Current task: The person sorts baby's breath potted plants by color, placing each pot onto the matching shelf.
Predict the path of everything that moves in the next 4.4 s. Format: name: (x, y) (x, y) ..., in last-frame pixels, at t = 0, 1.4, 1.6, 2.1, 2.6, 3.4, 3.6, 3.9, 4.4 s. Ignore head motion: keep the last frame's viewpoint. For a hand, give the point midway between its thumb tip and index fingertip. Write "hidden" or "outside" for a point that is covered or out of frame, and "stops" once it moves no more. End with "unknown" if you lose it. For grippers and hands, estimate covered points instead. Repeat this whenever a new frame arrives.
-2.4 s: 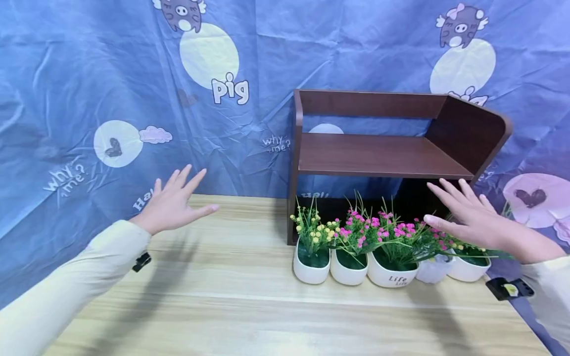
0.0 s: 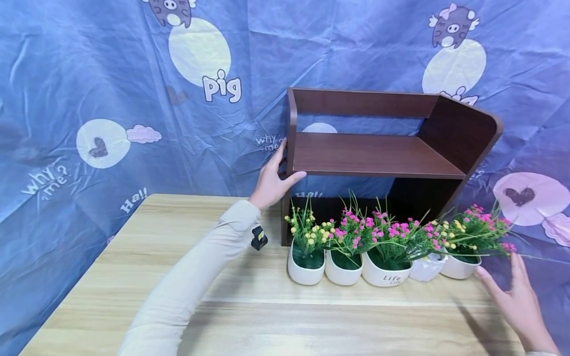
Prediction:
pink baby's breath in white pot: (467, 250) (467, 250) (467, 250) (467, 250) (467, 250) (470, 255) (471, 256) (483, 252) (499, 233)
right hand: (511, 262) (484, 260) (481, 260) (477, 257) (480, 258) (479, 263) (483, 264) (495, 260) (507, 248)

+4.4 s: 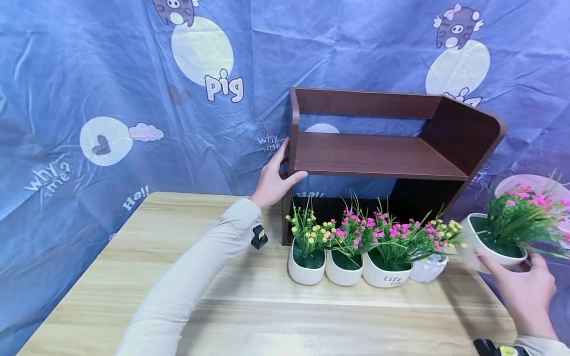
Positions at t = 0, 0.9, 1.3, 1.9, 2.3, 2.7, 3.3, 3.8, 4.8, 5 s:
pink baby's breath in white pot: (501, 235) (493, 191) (452, 166) (390, 140) (368, 127) (349, 119) (333, 120) stops
right hand: (509, 251) (505, 211) (468, 184) (402, 152) (379, 137) (358, 127) (340, 128) stops

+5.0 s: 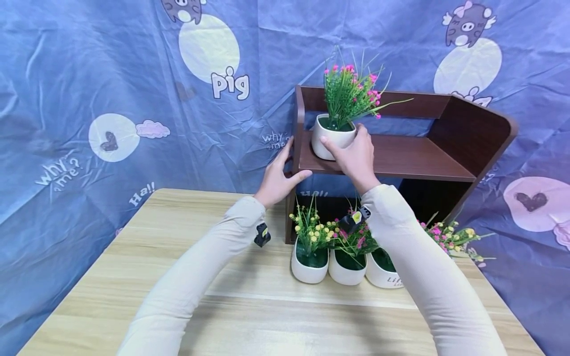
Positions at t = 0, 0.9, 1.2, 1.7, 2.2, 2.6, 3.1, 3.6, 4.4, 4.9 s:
pink baby's breath in white "Life" pot: (383, 263) (383, 263) (383, 263) (383, 263) (383, 263) (383, 263) (383, 263) (383, 263) (383, 263) (396, 261)
right hand: (348, 128) (384, 138) (402, 149) (427, 182) (443, 207) (455, 227) (446, 252) (450, 264) (421, 275) (410, 270)

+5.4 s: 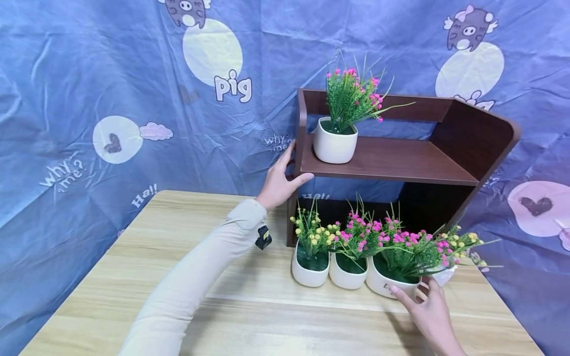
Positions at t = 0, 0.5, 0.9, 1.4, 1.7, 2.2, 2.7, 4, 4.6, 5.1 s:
pink baby's breath in white "Life" pot: (397, 266) (398, 267) (399, 269) (400, 271) (401, 272) (415, 260) (424, 249) (447, 202) (454, 167) (439, 132)
right hand: (418, 283) (420, 282) (419, 283) (416, 286) (419, 284) (431, 275) (438, 271) (463, 224) (467, 190) (444, 151)

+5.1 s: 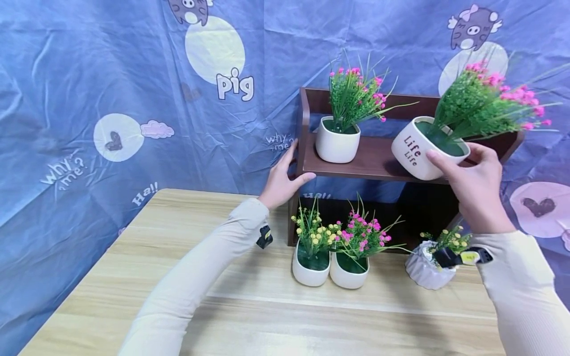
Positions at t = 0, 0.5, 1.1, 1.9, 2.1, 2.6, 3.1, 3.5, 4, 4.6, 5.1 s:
pink baby's breath in white "Life" pot: (444, 133) (420, 120) (407, 124) (401, 124) stops
right hand: (448, 152) (432, 132) (420, 134) (418, 138) (415, 138) (411, 137) (412, 139) (412, 142) (419, 151) (425, 175) (418, 209)

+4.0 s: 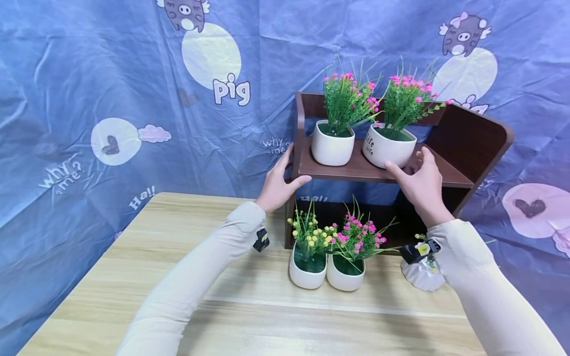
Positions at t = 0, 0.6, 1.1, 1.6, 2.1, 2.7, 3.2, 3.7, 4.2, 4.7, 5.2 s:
pink baby's breath in white "Life" pot: (347, 260) (347, 260) (347, 260) (347, 260) (347, 260) (347, 260) (347, 259) (355, 259) (355, 259) (356, 259) (370, 253)
right hand: (412, 154) (418, 177) (411, 211) (410, 238) (392, 261) (362, 269) (360, 267) (370, 268) (367, 269) (370, 270) (386, 267)

